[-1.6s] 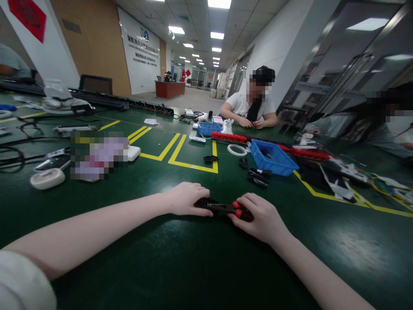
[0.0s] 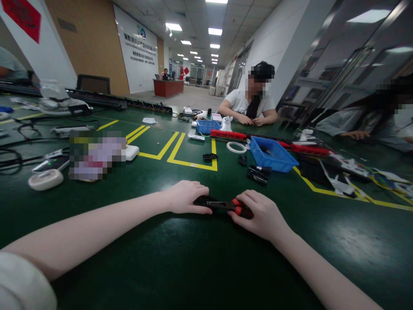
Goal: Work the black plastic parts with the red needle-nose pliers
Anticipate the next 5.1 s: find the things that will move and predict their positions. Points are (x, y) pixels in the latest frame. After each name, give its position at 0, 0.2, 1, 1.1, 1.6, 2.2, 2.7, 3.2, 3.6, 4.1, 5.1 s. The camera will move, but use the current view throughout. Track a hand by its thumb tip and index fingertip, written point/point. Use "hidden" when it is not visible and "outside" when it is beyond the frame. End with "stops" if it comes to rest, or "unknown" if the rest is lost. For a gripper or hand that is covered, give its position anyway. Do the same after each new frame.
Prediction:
left hand: (212, 212)/(202, 200) (212, 212)/(202, 201) (212, 211)/(203, 200) (212, 210)/(203, 200) (212, 209)/(204, 199) (212, 209)/(203, 199) (212, 210)/(203, 200) (210, 208)/(214, 193) (210, 206)/(217, 187) (211, 216)/(215, 191) (207, 230)/(214, 198)

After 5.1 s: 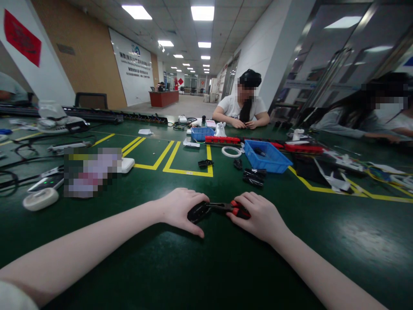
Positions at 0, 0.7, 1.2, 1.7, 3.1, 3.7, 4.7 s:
red-handled needle-nose pliers: (231, 208) (238, 207) (241, 209) (240, 211) (237, 212) (234, 214) (236, 219)
glossy black plastic part: (198, 212) (194, 212) (194, 213) (200, 209) (204, 215) (204, 217) (205, 218)
left hand: (203, 239)/(209, 204) (201, 236)/(203, 204) (202, 231)/(214, 200) (203, 227)/(211, 198) (217, 231)/(212, 205) (220, 236)/(216, 203) (219, 240)/(220, 204)
right hand: (230, 213)/(234, 204) (237, 210)/(239, 202) (241, 215)/(240, 202) (238, 214)/(236, 198) (236, 216)/(236, 202) (232, 221)/(231, 202) (242, 223)/(237, 214)

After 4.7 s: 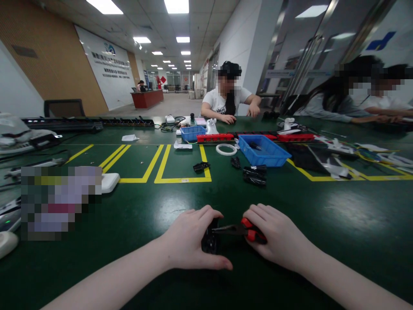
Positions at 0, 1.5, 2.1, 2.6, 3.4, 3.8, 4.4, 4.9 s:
red-handled needle-nose pliers: (245, 230) (247, 229) (248, 235) (247, 236) (248, 230) (250, 218) stops
glossy black plastic part: (210, 239) (212, 238) (210, 246) (208, 246) (211, 246) (209, 239) (218, 250) (221, 264)
left hand: (232, 268)/(225, 218) (223, 264)/(229, 211) (222, 276)/(229, 221) (231, 278)/(228, 234) (223, 273)/(231, 231) (220, 261)/(226, 217) (222, 279)/(231, 216) (229, 296)/(235, 218)
right hand: (252, 234)/(245, 225) (252, 234)/(250, 230) (249, 240)/(250, 235) (248, 240)/(250, 235) (247, 233)/(249, 227) (245, 224)/(250, 214) (246, 245)/(231, 228) (242, 254)/(227, 243)

